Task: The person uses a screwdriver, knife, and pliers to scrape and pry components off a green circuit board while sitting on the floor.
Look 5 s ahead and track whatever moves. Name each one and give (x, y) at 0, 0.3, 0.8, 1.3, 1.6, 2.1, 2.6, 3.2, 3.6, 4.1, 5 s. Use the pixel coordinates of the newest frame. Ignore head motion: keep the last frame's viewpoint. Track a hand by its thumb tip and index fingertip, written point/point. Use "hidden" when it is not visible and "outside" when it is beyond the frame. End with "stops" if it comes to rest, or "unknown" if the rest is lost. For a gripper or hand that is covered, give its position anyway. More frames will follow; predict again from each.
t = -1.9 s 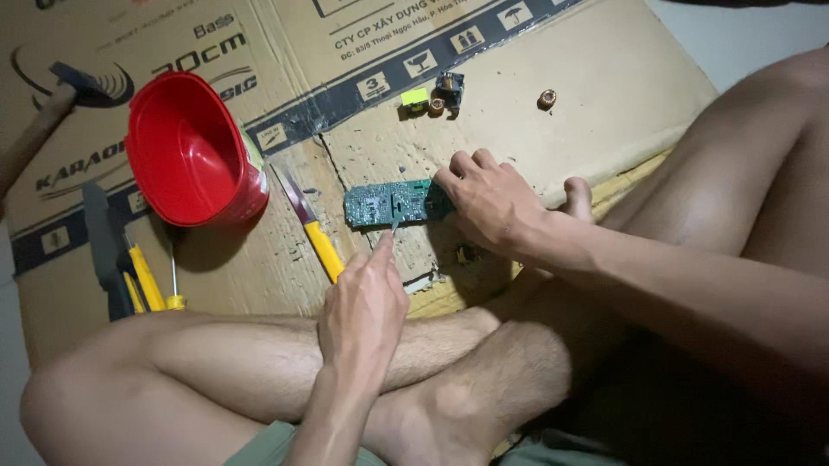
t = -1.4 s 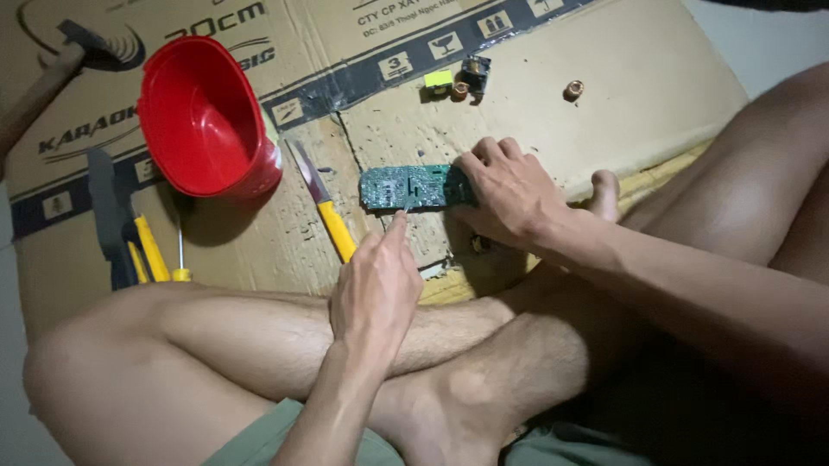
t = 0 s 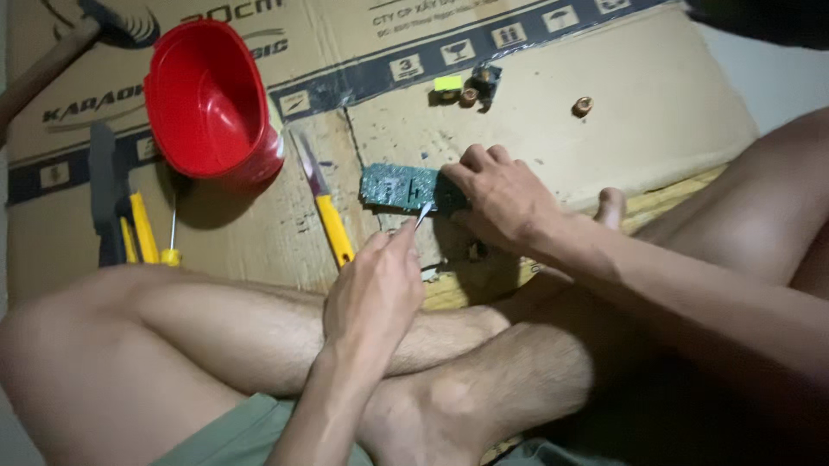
green circuit board: (425, 189) (424, 192) (424, 195) (425, 193) (426, 194) (423, 194) (426, 195) (425, 195) (425, 194) (424, 194) (434, 210)
flathead screwdriver with amber handle: (407, 238) (408, 242) (411, 242) (406, 236) (403, 231) (404, 231) (395, 238) hidden hidden hidden (380, 250)
left hand: (410, 265)/(417, 235) (404, 262)/(415, 229) (406, 270)/(416, 226) (400, 265)/(410, 222) (406, 261)/(414, 224) (413, 255)/(416, 223) (401, 263)/(408, 229) (401, 246)/(412, 231) (412, 248)/(410, 233) (416, 247)/(411, 235) (384, 266)/(392, 237)
right hand: (463, 223)/(456, 188) (466, 223)/(456, 188) (465, 227)/(458, 188) (463, 225)/(461, 188) (461, 228)/(461, 190) (461, 231)/(463, 194) (463, 228)/(461, 189) (462, 229)/(462, 191) (464, 222)/(465, 192) (458, 224)/(460, 192) (452, 218)/(439, 194)

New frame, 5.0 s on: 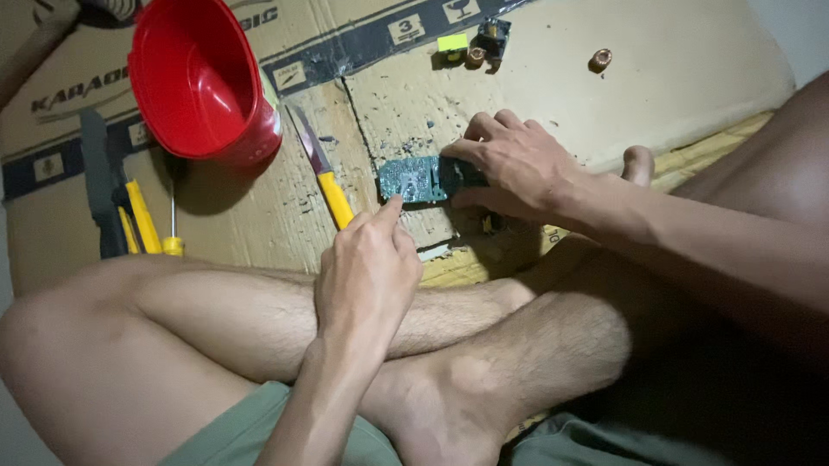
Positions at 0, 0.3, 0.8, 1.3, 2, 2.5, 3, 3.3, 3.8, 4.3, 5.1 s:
green circuit board: (443, 177) (443, 178) (444, 178) (444, 175) (448, 175) (469, 119) stops
flathead screwdriver with amber handle: (387, 223) (396, 215) (406, 221) (408, 216) (368, 206) (393, 220) (414, 209) stops
red plastic tub: (203, 80) (203, 80) (203, 80) (203, 80) (203, 80) (203, 80) (204, 70) (100, 53) (112, 34) (71, 45) (84, 59)
left hand: (394, 237)/(400, 206) (401, 230)/(411, 202) (409, 242)/(412, 204) (418, 236)/(422, 205) (371, 204)/(376, 184) (401, 235)/(398, 213) (201, 136)/(203, 155) (139, 167)/(155, 149) (106, 117)/(122, 120) (54, 105)/(101, 137) (227, 157)/(207, 162)
right hand: (463, 185)/(447, 160) (461, 200)/(449, 171) (459, 202)/(453, 171) (460, 200)/(454, 168) (480, 185)/(488, 174) (499, 146)/(501, 144) (499, 151)/(498, 150) (486, 146)/(505, 162) (484, 144)/(502, 158) (482, 145)/(504, 158) (484, 151)/(502, 165)

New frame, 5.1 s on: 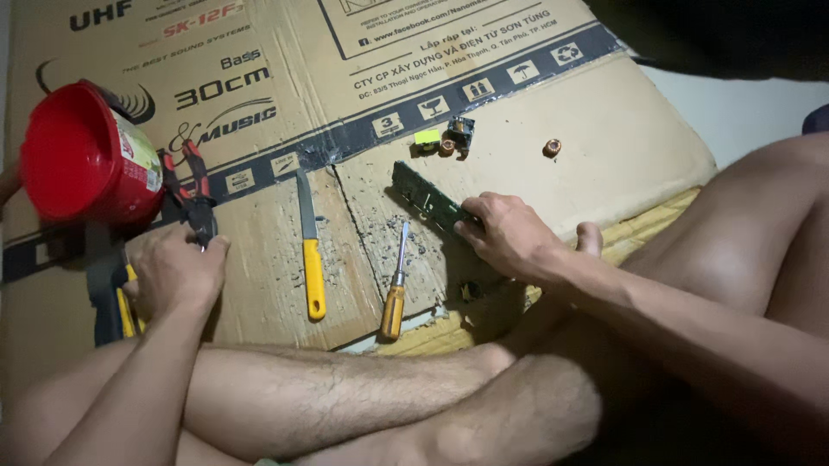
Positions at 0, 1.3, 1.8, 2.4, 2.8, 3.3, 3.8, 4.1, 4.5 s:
green circuit board: (442, 207) (428, 224) (435, 228) (439, 238) (436, 254) stops
flathead screwdriver with amber handle: (398, 281) (398, 281) (398, 281) (383, 288) (364, 292) (369, 280) (378, 274) (374, 265) (362, 290)
knife with yellow handle: (310, 243) (331, 284) (287, 275) stops
left hand: (224, 242)/(205, 247) (346, 288)/(336, 267) (400, 295)/(386, 283) (395, 307)/(401, 305) (362, 305)/(371, 284) (372, 289)/(382, 281) (389, 294)/(400, 285) (382, 296)/(389, 274) (371, 295)/(373, 270)
right hand: (457, 230)/(474, 241) (452, 254)/(453, 225) (447, 236)/(432, 222) (433, 267)/(433, 230) (407, 277)/(427, 232) (415, 282)/(417, 247) (418, 282)/(419, 248) (418, 276)/(423, 249) (488, 286)/(501, 243)

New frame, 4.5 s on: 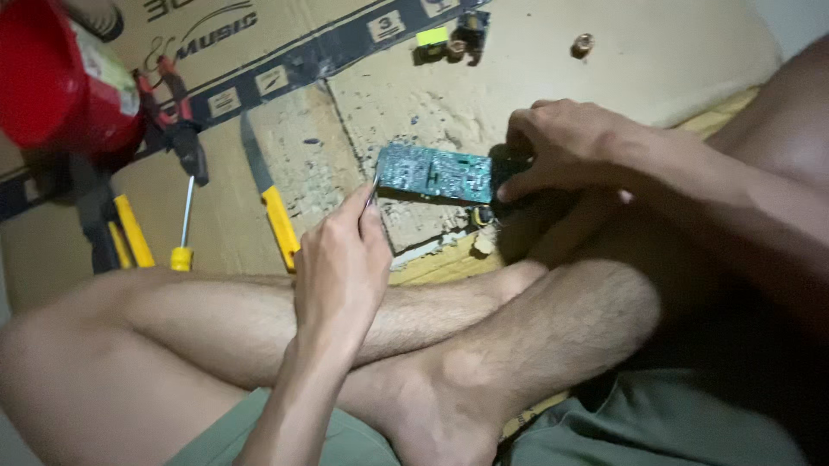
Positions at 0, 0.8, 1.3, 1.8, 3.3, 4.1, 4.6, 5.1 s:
green circuit board: (449, 175) (445, 146) (442, 161) (438, 162) (467, 171) (466, 182) (469, 174) (469, 174)
flathead screwdriver with amber handle: (364, 215) (384, 213) (383, 214) (372, 180) (378, 204) stops
red and black pliers: (179, 124) (179, 124) (179, 124) (179, 124) (202, 118) (220, 129) (231, 143) (231, 147)
left hand: (371, 216)/(372, 189) (392, 224)/(389, 204) (385, 223)/(387, 208) (373, 210)/(380, 193) (242, 185)/(232, 155) (245, 160)/(234, 147) (261, 196)/(197, 148) (250, 178)/(190, 161)
right hand: (502, 206)/(519, 158) (520, 152)/(486, 140) (458, 195)/(453, 139) (451, 159)/(442, 152) (449, 189)/(441, 183) (442, 190)/(445, 193) (444, 170)/(434, 199) (459, 137)/(430, 207)

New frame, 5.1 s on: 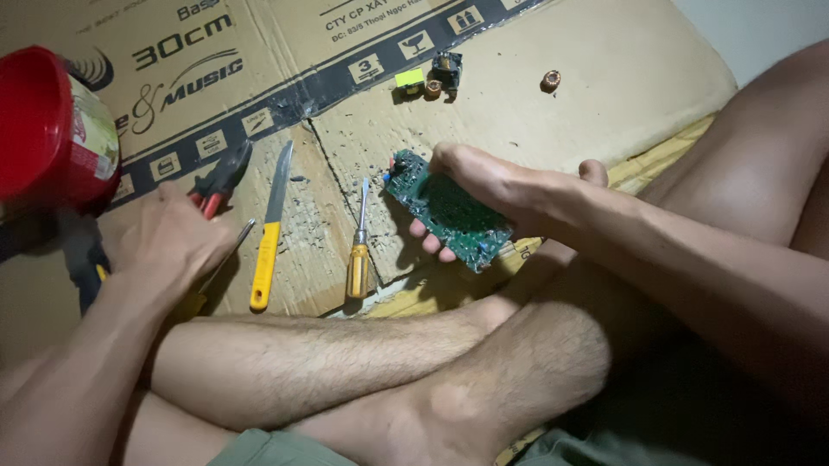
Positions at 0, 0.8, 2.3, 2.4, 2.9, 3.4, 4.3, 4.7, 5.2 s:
green circuit board: (447, 210) (449, 206) (477, 215) (481, 194) (468, 193) (467, 207) (482, 214) (483, 211) (478, 217)
flathead screwdriver with amber handle: (360, 239) (360, 239) (360, 239) (360, 239) (360, 239) (342, 235) (398, 236) (403, 224) (404, 230)
knife with yellow handle: (272, 225) (272, 225) (272, 225) (272, 225) (274, 206) (269, 227) stops
red and black pliers: (216, 189) (339, 186) (361, 245) (359, 222) (313, 194) (309, 209) stops
left hand: (235, 219)/(175, 204) (321, 236)/(291, 215) (376, 294)/(365, 293) (368, 269)/(363, 270) (319, 236)/(288, 206) (343, 248)/(340, 236) (396, 249)/(411, 245) (401, 258)/(412, 247) (412, 249)/(410, 208)
right hand: (435, 175)/(411, 242) (428, 158)/(426, 188) (418, 190)/(446, 212) (430, 166)/(450, 220) (432, 172)/(423, 225) (424, 204)/(427, 234) (440, 198)/(469, 216) (440, 197)/(469, 215) (442, 190)/(465, 210)

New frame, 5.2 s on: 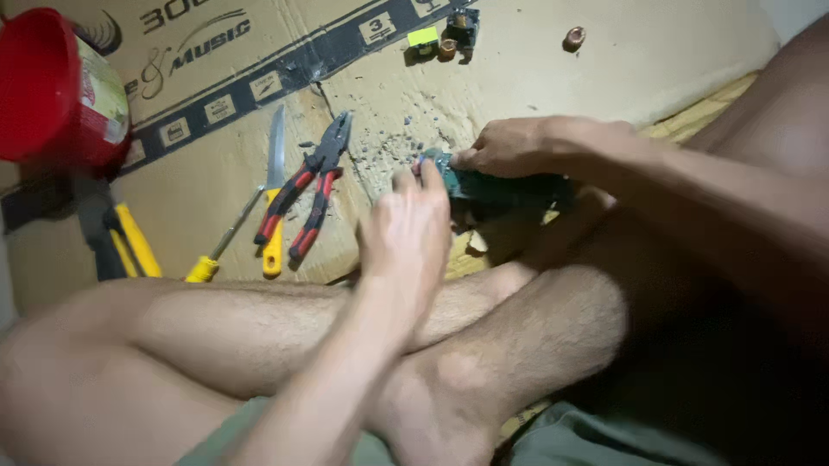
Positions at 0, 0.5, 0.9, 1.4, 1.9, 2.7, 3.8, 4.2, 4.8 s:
green circuit board: (492, 185) (496, 186) (495, 187) (487, 191) (475, 189) (479, 176) (481, 174) (484, 174) (488, 136)
flathead screwdriver with amber handle: (421, 188) (423, 196) (428, 192) (408, 203) (419, 171) (434, 149) (413, 156) (423, 149) (399, 161)
left hand: (423, 215)/(422, 173) (422, 218)/(430, 206) (420, 206)/(422, 195) (391, 194)/(411, 187) (413, 187)/(415, 191) (423, 164)/(437, 160) (408, 180)/(414, 158) (408, 176)/(417, 153) (399, 175)/(402, 152)
right hand: (455, 155)/(479, 179) (453, 165)/(480, 191) (460, 160)/(480, 182) (449, 168)/(474, 189) (457, 161)/(472, 186) (444, 140)/(452, 169) (454, 172)/(467, 164) (447, 168)/(462, 159) (462, 136)/(479, 129)

